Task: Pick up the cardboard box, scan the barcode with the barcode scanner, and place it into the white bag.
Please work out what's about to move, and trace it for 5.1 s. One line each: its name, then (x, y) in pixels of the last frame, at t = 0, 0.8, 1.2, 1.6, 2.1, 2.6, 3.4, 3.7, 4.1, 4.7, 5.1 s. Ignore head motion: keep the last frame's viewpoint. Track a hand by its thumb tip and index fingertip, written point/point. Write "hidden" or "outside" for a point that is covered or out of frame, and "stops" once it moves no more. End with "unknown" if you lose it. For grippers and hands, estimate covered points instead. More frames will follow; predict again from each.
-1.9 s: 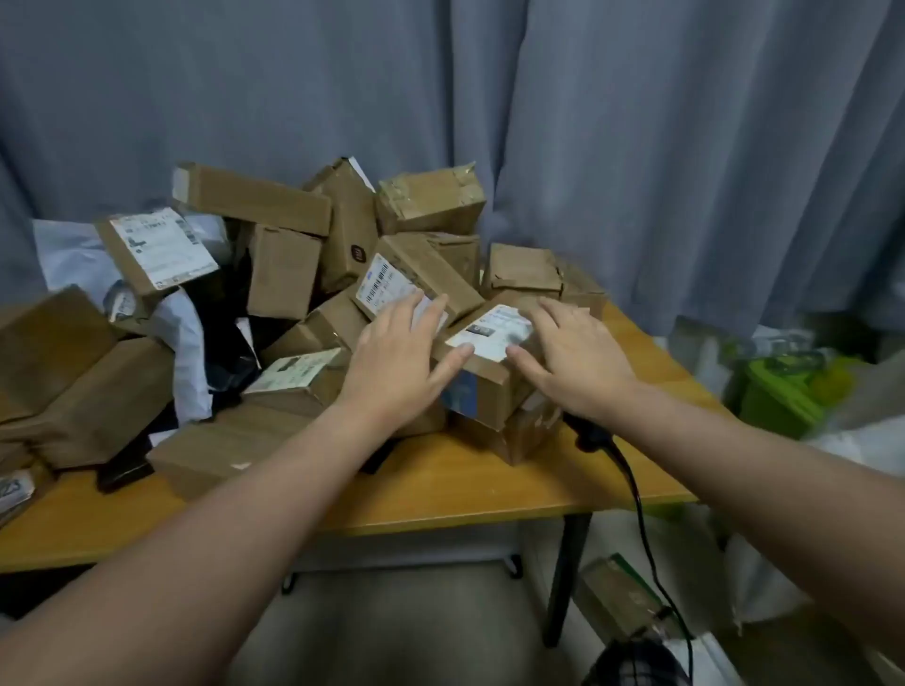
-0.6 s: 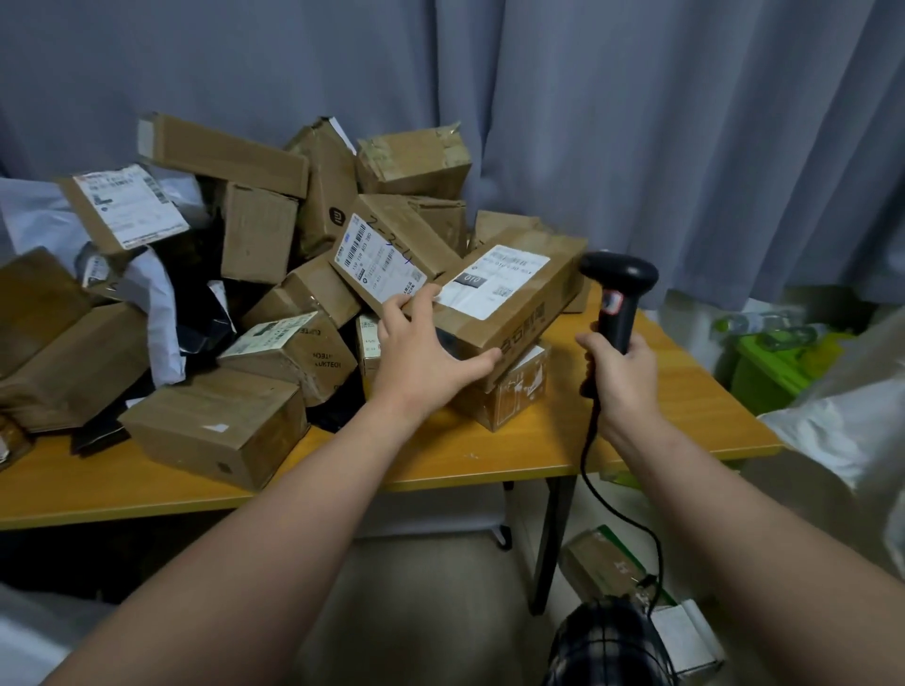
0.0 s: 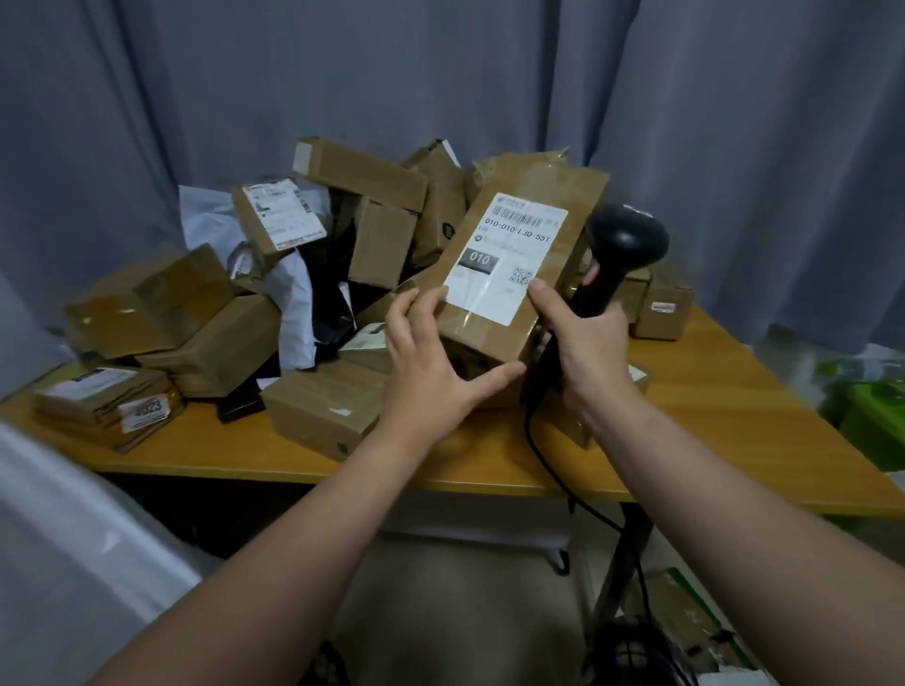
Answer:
black corded barcode scanner: (608, 266) (488, 332) (460, 368) (465, 371) (470, 374) (456, 371) (21, 516) (64, 625) (107, 664) (165, 566) (300, 436)
flat cardboard box with 010 label: (515, 260) (376, 302) (384, 305) (389, 310) (382, 308) (372, 332) outside outside outside outside outside
left hand: (516, 358)/(444, 287) (373, 355)/(346, 327) (378, 356)/(344, 324) (382, 357)/(349, 326) (379, 353)/(344, 327) (376, 366)/(360, 362) outside outside outside (110, 590)/(71, 570) (255, 465)/(220, 426)
right hand: (533, 287)/(556, 275) (459, 344)/(464, 341) (429, 375)/(441, 391) (437, 381)/(445, 405) (442, 383)/(455, 413) (431, 380)/(439, 402) outside/(2, 570) (16, 662)/(42, 668) outside/(105, 681) (150, 589)/(169, 591) (284, 457)/(301, 470)

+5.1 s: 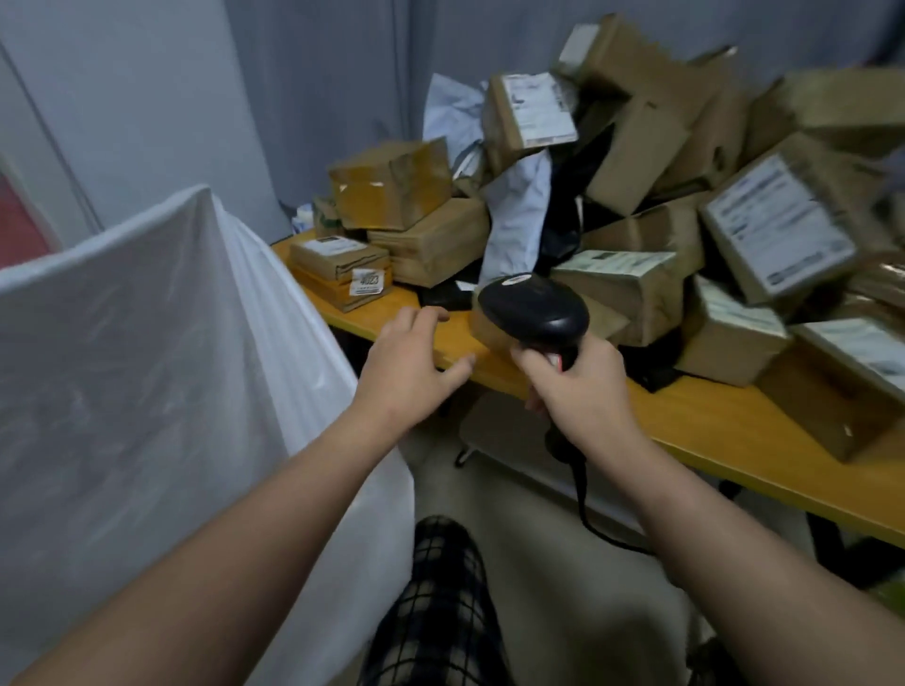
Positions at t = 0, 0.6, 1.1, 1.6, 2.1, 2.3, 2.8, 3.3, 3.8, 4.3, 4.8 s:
black corded barcode scanner: (543, 331) (617, 344) (619, 366) (614, 337) (577, 319) (572, 327) (583, 346) (661, 323) (761, 333) (683, 333) (331, 406)
brown cardboard box with large white label: (498, 325) (498, 325) (529, 337) (509, 344) (450, 307) (472, 315) (514, 317) (559, 338) (612, 372) (579, 369) (266, 438)
left hand: (474, 351)/(446, 306) (511, 415)/(540, 326) (522, 416)/(531, 330) (484, 388)/(491, 302) (417, 277)/(410, 286) (444, 286)/(447, 307) (501, 358)/(456, 281) (546, 365)/(490, 300) (605, 394)/(534, 323) (572, 395)/(501, 317) (275, 465)/(200, 418)
right hand: (516, 350)/(533, 367) (589, 343)/(595, 328) (593, 361)/(597, 346) (584, 333)/(587, 323) (545, 319)/(551, 309) (539, 326)/(550, 309) (552, 357)/(568, 354) (627, 326)/(628, 345) (712, 338)/(718, 368) (637, 343)/(646, 375) (301, 417)/(320, 440)

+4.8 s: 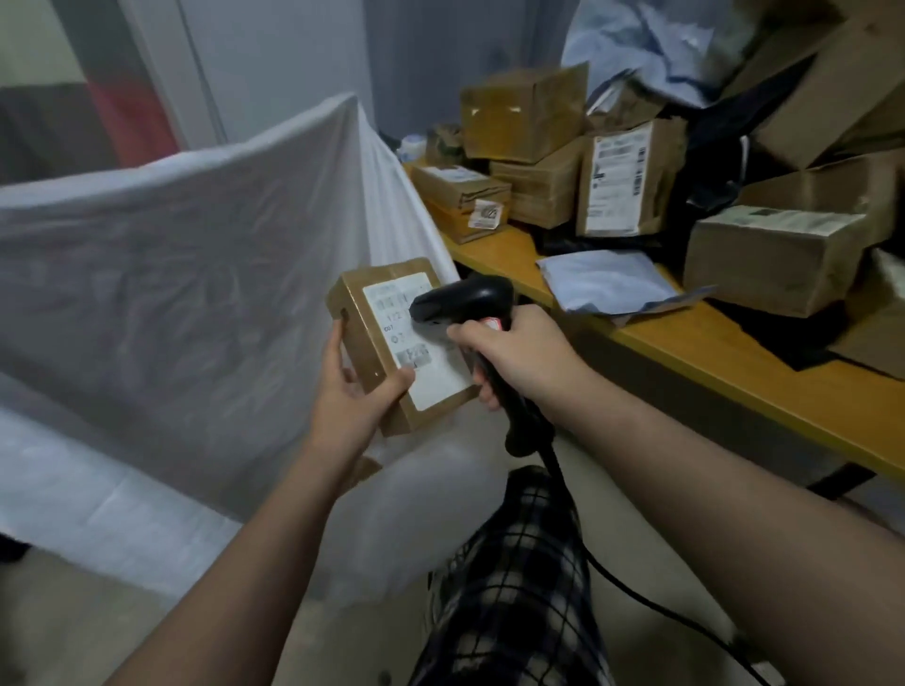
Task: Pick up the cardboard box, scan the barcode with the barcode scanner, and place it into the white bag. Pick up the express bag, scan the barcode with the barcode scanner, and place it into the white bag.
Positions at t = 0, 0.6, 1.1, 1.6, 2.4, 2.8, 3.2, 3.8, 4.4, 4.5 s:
black corded barcode scanner: (478, 322) (408, 405) (406, 401) (545, 341) (786, 319) (829, 310) (883, 322) (823, 332) (819, 342) (820, 343)
brown cardboard box with large white label: (404, 345) (356, 437) (348, 451) stops
pale grey express bag with 060 label: (611, 283) (611, 283) (611, 283) (611, 283) (655, 256) (664, 269) (709, 325) (695, 266) (683, 268) (683, 268)
left hand: (410, 372)/(343, 318) (362, 469)/(347, 426) (365, 451)/(345, 431) (465, 346)/(450, 302) (621, 256)/(634, 249) (656, 185)/(667, 191) (714, 274)/(713, 291) (685, 271)/(679, 262) (674, 265)/(667, 259) (676, 267)/(669, 260)
right hand: (449, 329)/(463, 354) (392, 413)/(407, 424) (396, 409)/(408, 420) (524, 347)/(538, 361) (745, 318)/(747, 321) (769, 318)/(796, 331) (829, 320)/(843, 323) (776, 330)/(808, 374) (777, 342)/(771, 359) (777, 342)/(772, 357)

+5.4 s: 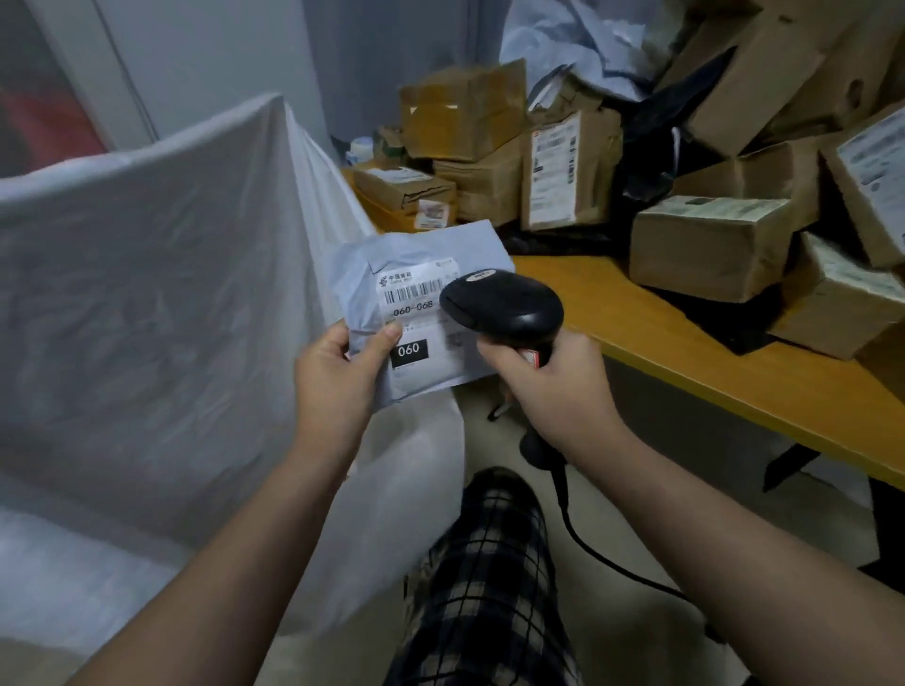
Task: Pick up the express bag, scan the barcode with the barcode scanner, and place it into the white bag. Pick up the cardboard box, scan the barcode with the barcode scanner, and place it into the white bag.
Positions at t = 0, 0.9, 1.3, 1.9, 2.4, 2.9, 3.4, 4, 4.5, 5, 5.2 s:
black corded barcode scanner: (512, 325) (350, 443) (344, 432) (573, 334) (688, 256) (689, 253) (707, 270) (709, 293) (731, 304) (750, 326) (757, 329)
pale grey express bag with 060 label: (421, 311) (270, 476) hidden hidden hidden hidden hidden hidden hidden hidden hidden
small worn cardboard box with 507 label: (570, 170) (570, 170) (570, 170) (570, 170) (570, 170) (588, 159) (569, 190) (634, 263) (639, 263) (645, 269) (644, 268)
left hand: (397, 327)/(396, 327) (256, 506)/(258, 496) (272, 480)/(265, 467) (490, 315)/(477, 289) (600, 208)/(532, 204) (611, 196)/(539, 191) (590, 234)/(496, 211) (625, 247)/(584, 182) (630, 232)/(610, 198) stops
right hand: (477, 340)/(500, 361) (338, 454)/(358, 461) (335, 444)/(352, 450) (549, 344)/(569, 364) (655, 261)/(674, 271) (658, 250)/(670, 258) (673, 263)/(681, 276) (678, 286)/(680, 276) (693, 314)/(716, 339) (709, 330)/(726, 353) (716, 336)/(723, 357)

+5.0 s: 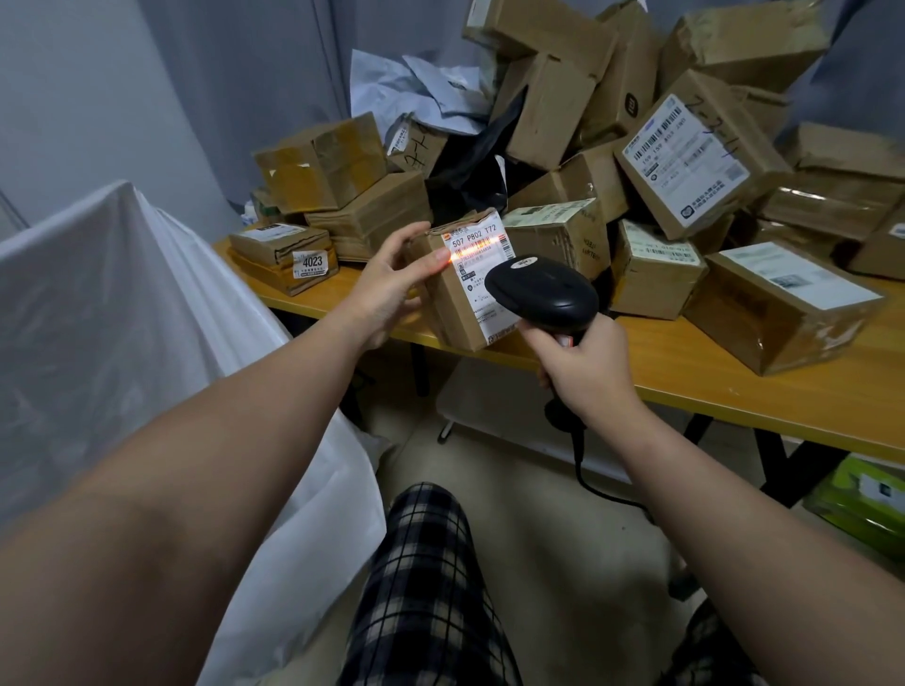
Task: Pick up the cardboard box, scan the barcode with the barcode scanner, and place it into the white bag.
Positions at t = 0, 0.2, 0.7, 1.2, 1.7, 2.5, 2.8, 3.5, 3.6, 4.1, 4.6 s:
black corded barcode scanner: (546, 311) (555, 313) (559, 321) (542, 310) (336, 389) (300, 450) (282, 439) (536, 305) (583, 299) (686, 259) (626, 257)
small worn cardboard box with 507 label: (467, 280) (466, 280) (465, 276) (438, 253) (173, 394) (277, 497) (256, 496) hidden hidden hidden hidden
small cardboard box with 122 label: (560, 235) (560, 235) (560, 235) (560, 235) (560, 235) (560, 235) (560, 235) (560, 235) (560, 235) (548, 249) (533, 262)
left hand: (453, 256)/(437, 226) (450, 256)/(434, 226) (460, 287)/(423, 225) (446, 276)/(390, 199) (200, 416)/(108, 399) (267, 475)/(254, 484) (230, 462)/(227, 468) (436, 311)/(432, 291) (487, 307)/(477, 280) (586, 234)/(575, 204) (521, 252)/(511, 253)
right hand: (521, 322)/(532, 338) (529, 325)/(536, 341) (533, 338)/(541, 354) (507, 335)/(521, 334) (324, 413)/(346, 411) (297, 456)/(309, 449) (282, 448)/(292, 450) (528, 322)/(554, 331) (569, 315)/(594, 326) (656, 262)/(669, 270) (594, 263)/(599, 259)

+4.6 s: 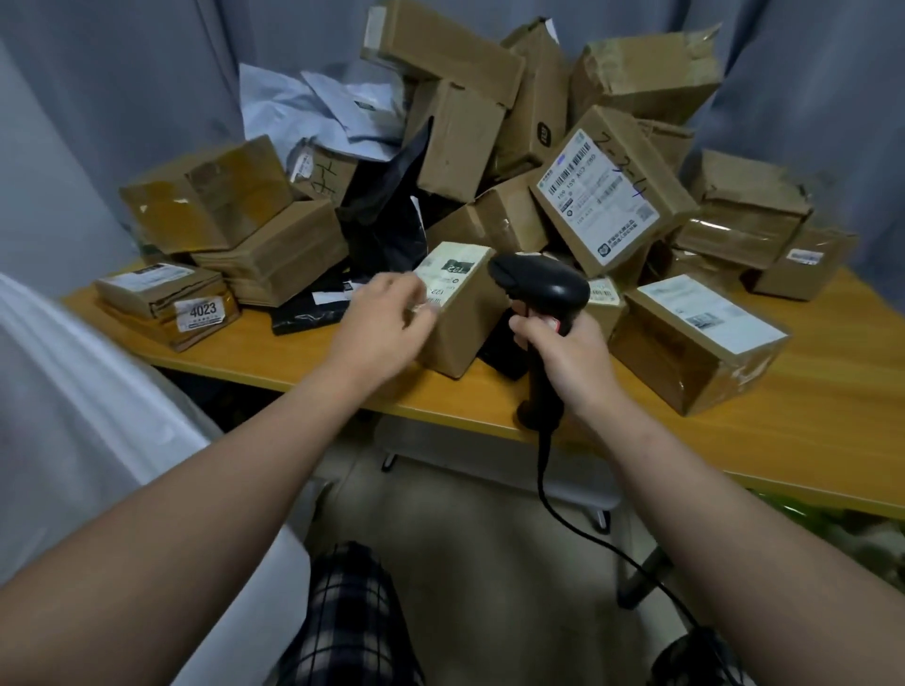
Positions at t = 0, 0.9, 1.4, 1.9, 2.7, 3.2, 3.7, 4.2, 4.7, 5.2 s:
black corded barcode scanner: (543, 308) (513, 316) (528, 327) (514, 371) (526, 404) (518, 382) (530, 406) (531, 413) (535, 413) (427, 410)
small cardboard box with 122 label: (452, 304) (439, 360) (426, 325) (421, 332) (422, 326) (429, 332) (434, 328) (425, 313) (426, 313) (342, 350)
left hand: (434, 301)/(425, 300) (418, 341)/(369, 340) (424, 341)/(379, 264) (408, 361)/(366, 277) (411, 359)/(368, 278) (453, 338)/(380, 271) (459, 334)/(394, 269) (436, 312)/(373, 267) (439, 310)/(375, 264) (351, 352)/(255, 302)
right hand: (510, 315)/(515, 312) (476, 345)/(494, 315) (483, 340)/(498, 329) (482, 390)/(496, 407) (490, 425)/(497, 435) (490, 403)/(500, 418) (496, 432)/(505, 426) (498, 438)/(508, 439) (502, 441)/(510, 435) (381, 450)/(403, 425)

